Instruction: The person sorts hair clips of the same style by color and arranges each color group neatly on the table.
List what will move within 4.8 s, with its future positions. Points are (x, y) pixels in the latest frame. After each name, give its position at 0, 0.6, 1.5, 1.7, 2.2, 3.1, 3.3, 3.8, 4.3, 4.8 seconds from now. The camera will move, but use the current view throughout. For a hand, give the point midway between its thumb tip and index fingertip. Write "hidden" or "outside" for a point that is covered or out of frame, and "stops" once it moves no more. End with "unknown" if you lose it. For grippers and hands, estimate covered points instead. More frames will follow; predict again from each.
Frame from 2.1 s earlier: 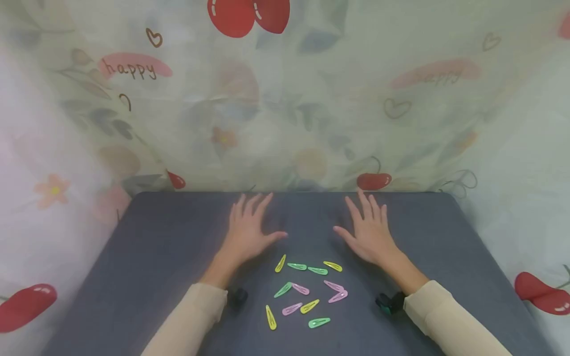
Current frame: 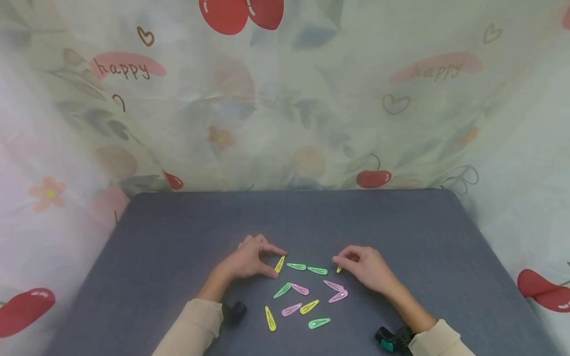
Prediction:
yellow hair clip: (339, 267) (352, 243) (365, 208) stops
yellow hair clip: (280, 264) (280, 264) (280, 264) (280, 264) (280, 264) (279, 271) (277, 259) (276, 223) (299, 212) (338, 214)
left hand: (283, 263) (282, 263) (283, 262) (282, 262) (282, 263) (276, 263) (274, 252) (275, 222) (301, 208) (335, 208)
right hand: (334, 260) (348, 236) (362, 202) (362, 202) (362, 203) stops

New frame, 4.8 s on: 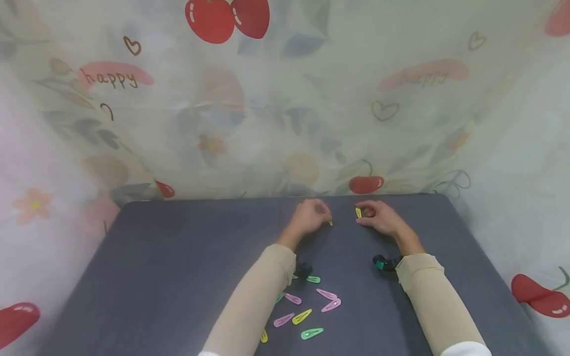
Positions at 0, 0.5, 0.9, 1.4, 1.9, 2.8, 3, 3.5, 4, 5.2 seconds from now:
yellow hair clip: (330, 221) (344, 215) stops
left hand: (328, 214) (340, 210) (345, 208) (346, 208) (344, 203) (325, 230) (319, 246) (314, 277) (308, 303) (303, 308)

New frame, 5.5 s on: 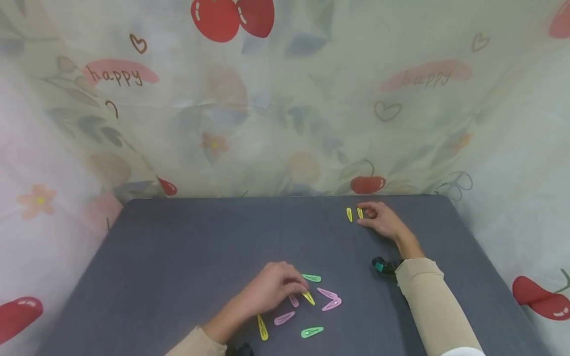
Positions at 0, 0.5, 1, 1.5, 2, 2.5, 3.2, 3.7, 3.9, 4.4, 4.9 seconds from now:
yellow hair clip: (308, 297) (298, 278) (301, 258) (310, 234) (322, 222) (333, 217) (337, 215) stops
left hand: (306, 285) (300, 266) (306, 250) (313, 227) (322, 214) (331, 210) (335, 209) (336, 208) (336, 207) (340, 208) (350, 215)

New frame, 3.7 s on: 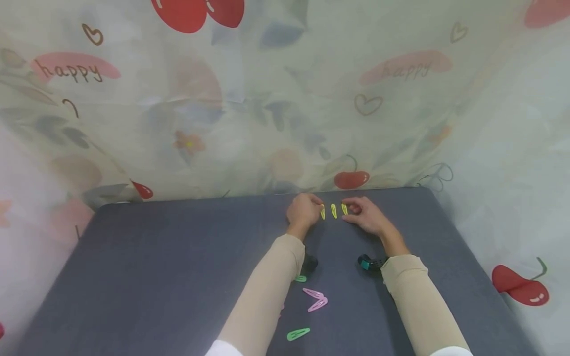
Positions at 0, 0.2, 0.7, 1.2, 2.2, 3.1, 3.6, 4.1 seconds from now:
left hand: (321, 204) (321, 204) (325, 205) (333, 212) (288, 259) (251, 300) (250, 318) (251, 326)

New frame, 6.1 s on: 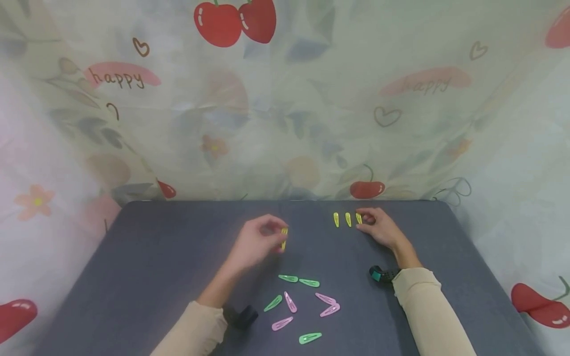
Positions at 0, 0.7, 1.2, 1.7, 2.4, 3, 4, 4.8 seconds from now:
yellow hair clip: (284, 238) (306, 214) (318, 219) (324, 219) stops
left hand: (288, 230) (308, 208) (318, 211) (324, 212) (322, 212) (322, 207) (313, 207) (292, 237)
right hand: (355, 217) (354, 217) (354, 217) (354, 217) (354, 217) (354, 216) (355, 214) (328, 245)

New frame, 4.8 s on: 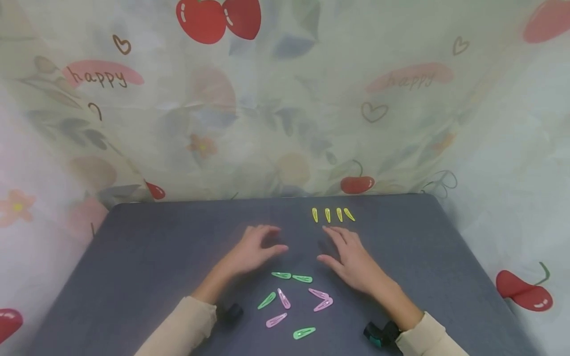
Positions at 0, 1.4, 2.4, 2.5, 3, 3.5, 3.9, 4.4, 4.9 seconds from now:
green hair clip: (281, 275) (284, 275) (286, 276) (285, 273) (267, 242) (240, 217) stops
left hand: (284, 235) (282, 272) (282, 271) (282, 270) (271, 239) (246, 216) stops
right hand: (320, 240) (302, 275) stops

